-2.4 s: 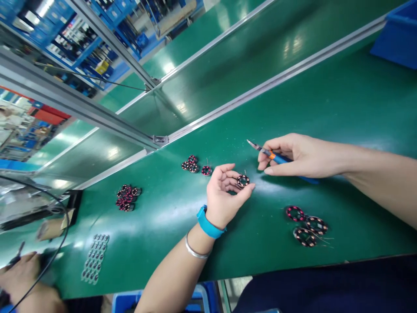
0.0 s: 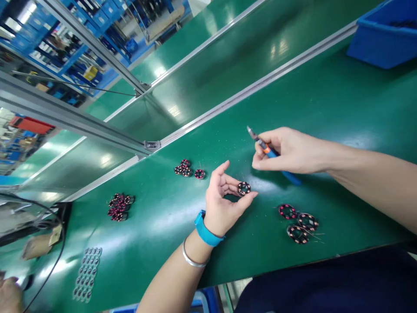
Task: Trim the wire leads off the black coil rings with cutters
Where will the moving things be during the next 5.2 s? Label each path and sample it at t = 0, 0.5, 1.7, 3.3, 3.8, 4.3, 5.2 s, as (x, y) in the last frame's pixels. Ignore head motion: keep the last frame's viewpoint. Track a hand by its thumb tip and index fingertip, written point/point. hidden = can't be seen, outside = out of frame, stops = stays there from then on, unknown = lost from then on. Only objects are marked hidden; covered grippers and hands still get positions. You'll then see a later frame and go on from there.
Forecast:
blue-handled wire cutters: (268, 151) (274, 154) (277, 183) hidden hidden hidden (278, 172)
black coil ring with copper windings: (244, 188) (240, 189) (242, 201) hidden hidden hidden hidden
small bunch of coil rings: (186, 170) (186, 170) (186, 170) (197, 175) (183, 146) (170, 118) (167, 123)
left hand: (258, 194)/(231, 162) (260, 196)/(241, 177) (261, 215)/(251, 192) (212, 167)/(199, 160) unknown
right hand: (251, 170)/(260, 161) (260, 171)/(267, 166) (278, 203)/(282, 199) unknown

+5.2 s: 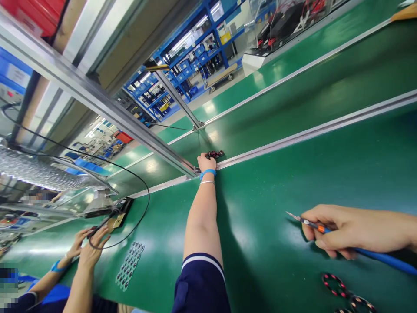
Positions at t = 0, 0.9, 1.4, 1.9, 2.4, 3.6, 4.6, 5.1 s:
blue-handled wire cutters: (323, 230) (323, 200) (324, 195) (319, 205) (311, 204) (322, 206) (321, 219) (321, 216)
small bunch of coil rings: (214, 155) (166, 186) stops
black coil ring with copper windings: hidden (330, 275) (307, 236) (268, 208) (274, 208) (275, 214) (280, 218) (284, 223)
black coil ring with copper windings: (362, 305) (354, 274) (354, 257) stops
left hand: (212, 155)/(207, 153) (368, 299)/(342, 250) (322, 250)/(295, 232) (288, 216)/(271, 202) (291, 217)/(270, 207) (295, 222)/(277, 206) (298, 229)/(287, 212) (300, 235)/(284, 212)
right hand: (320, 251)/(309, 239) (304, 206)/(301, 202) (298, 194)/(301, 194) (297, 209)/(300, 209) (295, 217)/(290, 210) (308, 218)/(296, 212) (315, 239)/(304, 234) (315, 235)/(305, 232)

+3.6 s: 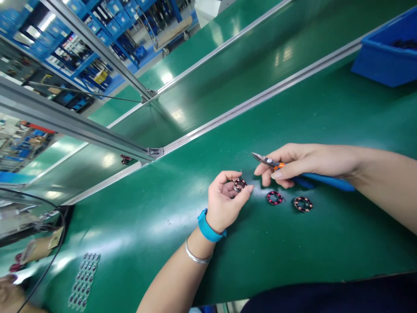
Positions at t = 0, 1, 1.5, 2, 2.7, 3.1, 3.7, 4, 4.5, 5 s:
blue-handled wire cutters: (281, 167) (280, 179) (280, 177) (281, 160) (273, 173) (270, 173) (266, 169) (272, 163) (279, 150) (282, 153)
black coil ring with copper windings: (240, 184) (244, 188) (248, 192) (220, 174) (206, 167) stops
black coil ring with pink windings: (274, 197) (274, 197) (274, 197) (274, 197) (263, 188) (262, 189) (254, 177) (251, 178) (256, 183) (259, 186)
left hand: (258, 189)/(242, 176) (261, 194)/(250, 180) (263, 200)/(248, 180) (232, 181)/(225, 161) (266, 193)/(254, 164) (250, 182)/(245, 197) (263, 183)/(250, 174) (262, 186)/(250, 173) (270, 194)/(254, 180) (270, 201)/(255, 184)
right hand: (270, 182)/(258, 178) (275, 200)/(266, 196) (275, 196)/(267, 194) (273, 175)/(264, 175) (262, 191)/(260, 186) (260, 192)/(254, 180) (243, 183)/(251, 173) (252, 182)/(256, 170) (257, 163)/(266, 155) (258, 166)/(266, 158)

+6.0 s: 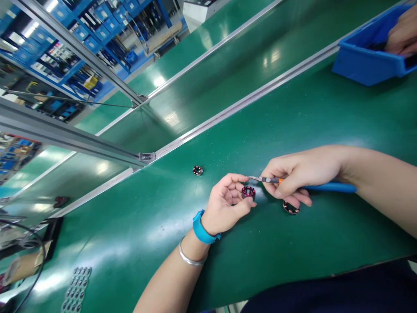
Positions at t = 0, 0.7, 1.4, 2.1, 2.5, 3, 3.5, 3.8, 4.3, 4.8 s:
blue-handled wire cutters: (281, 181) (279, 182) (280, 182) (275, 152) (278, 133) (273, 160) (272, 158) (267, 168) (270, 173) (281, 164)
black coil ring with pink windings: (248, 192) (248, 192) (248, 192) (236, 181) (210, 175) stops
black coil ring with copper windings: (291, 207) (291, 207) (291, 207) (291, 207) (291, 207) (247, 182) (254, 185) (263, 192) (266, 194) (261, 191)
left hand: (261, 203)/(249, 182) (261, 202)/(248, 181) (260, 203)/(250, 180) (240, 189)/(236, 178) (293, 223)/(277, 189) (256, 189)/(244, 181) (263, 195)/(253, 185) (269, 204)/(259, 192) (274, 208)/(262, 193) (276, 205)/(258, 190)
right hand: (278, 204)/(282, 199) (271, 204)/(278, 198) (272, 202)/(285, 199) (256, 162)/(264, 162) (257, 126)/(261, 129) (254, 179)/(262, 167) (251, 172)/(261, 164) (249, 176)/(258, 173) (253, 184)/(260, 179) (263, 177)/(271, 172)

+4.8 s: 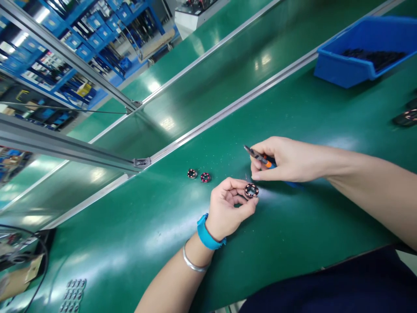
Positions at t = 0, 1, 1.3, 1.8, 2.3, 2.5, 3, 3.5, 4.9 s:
blue-handled wire cutters: (269, 164) (274, 141) (268, 154) (259, 138) (259, 138) (259, 138) (259, 138) (264, 131) (257, 175)
black coil ring with copper windings: (251, 190) (219, 182) (216, 181) (212, 179) stops
large bunch of coil rings: hidden hidden outside outside (405, 114) (328, 178) (271, 197) stops
black coil ring with pink windings: hidden hidden hidden hidden hidden hidden (255, 198) (257, 197) (242, 191)
left hand: (267, 203)/(250, 190) (222, 186)/(219, 181) (243, 193)/(246, 182) (245, 192)/(241, 179) (256, 203)/(252, 186) (260, 205)/(250, 185) (249, 205)/(250, 187) (260, 205)/(257, 193) (259, 195)/(243, 187)
right hand: (253, 177)/(261, 172) (253, 154)/(266, 147) (258, 162)/(252, 157) (274, 122)/(281, 98) (357, 128)/(360, 115) (308, 181)/(298, 168) (256, 153)/(258, 135) (252, 145)/(259, 122) (254, 188)/(236, 177)

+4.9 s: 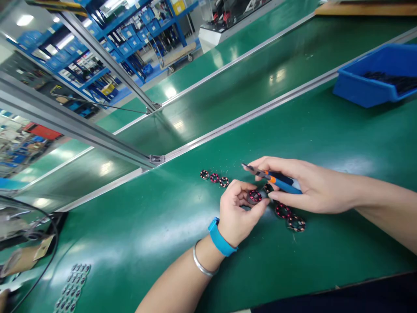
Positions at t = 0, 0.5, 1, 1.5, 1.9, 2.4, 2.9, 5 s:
blue-handled wire cutters: (274, 180) (267, 181) (267, 176) (276, 167) (278, 156) (280, 166) (281, 174) (280, 159)
black coil ring with pink windings: (255, 196) (256, 199) (254, 198) (250, 196) (250, 189) (250, 194) (251, 195) (246, 190)
left hand: (272, 201)/(256, 191) (267, 201)/(257, 190) (266, 198)/(253, 186) (268, 199)/(251, 194) (268, 197)/(250, 186) (272, 203)/(253, 187) (270, 200)/(258, 188) (252, 196)/(250, 185)
right hand: (269, 193)/(252, 181) (261, 199)/(260, 189) (257, 196)/(260, 182) (257, 186)/(263, 174) (262, 175)/(267, 164) unknown

